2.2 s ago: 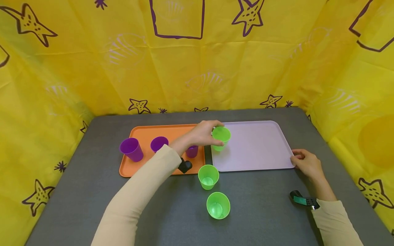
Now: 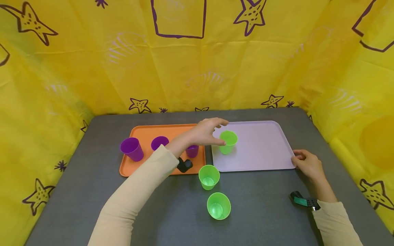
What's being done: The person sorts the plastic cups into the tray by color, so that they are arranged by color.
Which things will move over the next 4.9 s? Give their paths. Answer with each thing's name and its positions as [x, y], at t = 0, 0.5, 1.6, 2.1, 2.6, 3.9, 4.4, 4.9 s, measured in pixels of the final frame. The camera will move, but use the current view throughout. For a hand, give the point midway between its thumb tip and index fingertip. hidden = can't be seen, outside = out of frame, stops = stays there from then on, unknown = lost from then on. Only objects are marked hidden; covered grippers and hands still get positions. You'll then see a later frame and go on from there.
green plastic cup: [209, 177] [209, 177] [209, 177] [210, 176] [225, 164] [259, 138] [258, 140] [256, 141]
left hand: [225, 134] [218, 146] [209, 178] [211, 177] [226, 166] [263, 137] [261, 138] [258, 139]

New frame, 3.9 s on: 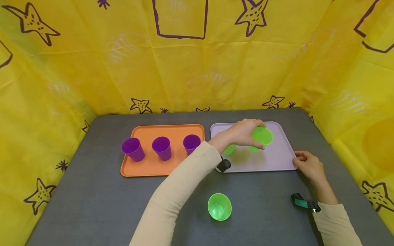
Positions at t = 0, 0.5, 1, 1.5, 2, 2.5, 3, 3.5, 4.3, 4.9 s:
left hand: [264, 137] [262, 138] [259, 140] [258, 140] [257, 140] [259, 136] [263, 139] [256, 155] [234, 197] [224, 213]

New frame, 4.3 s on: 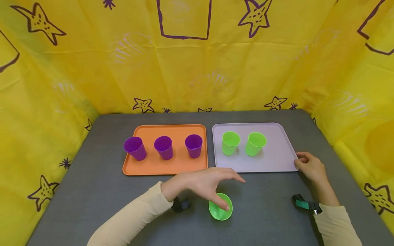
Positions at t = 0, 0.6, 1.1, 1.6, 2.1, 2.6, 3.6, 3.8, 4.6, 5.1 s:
green plastic cup: [220, 207] [220, 207] [220, 206] [229, 200] [252, 188] [270, 172] [289, 144] stops
left hand: [235, 197] [225, 212] [222, 213] [231, 205] [255, 193] [276, 176] [295, 142] [296, 141] [290, 141] [288, 142]

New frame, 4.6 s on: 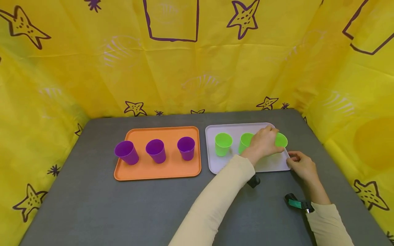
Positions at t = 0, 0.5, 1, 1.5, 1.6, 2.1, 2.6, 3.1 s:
left hand: [281, 141] [279, 142] [279, 142] [281, 140] [280, 138] [263, 128] [235, 128] unknown

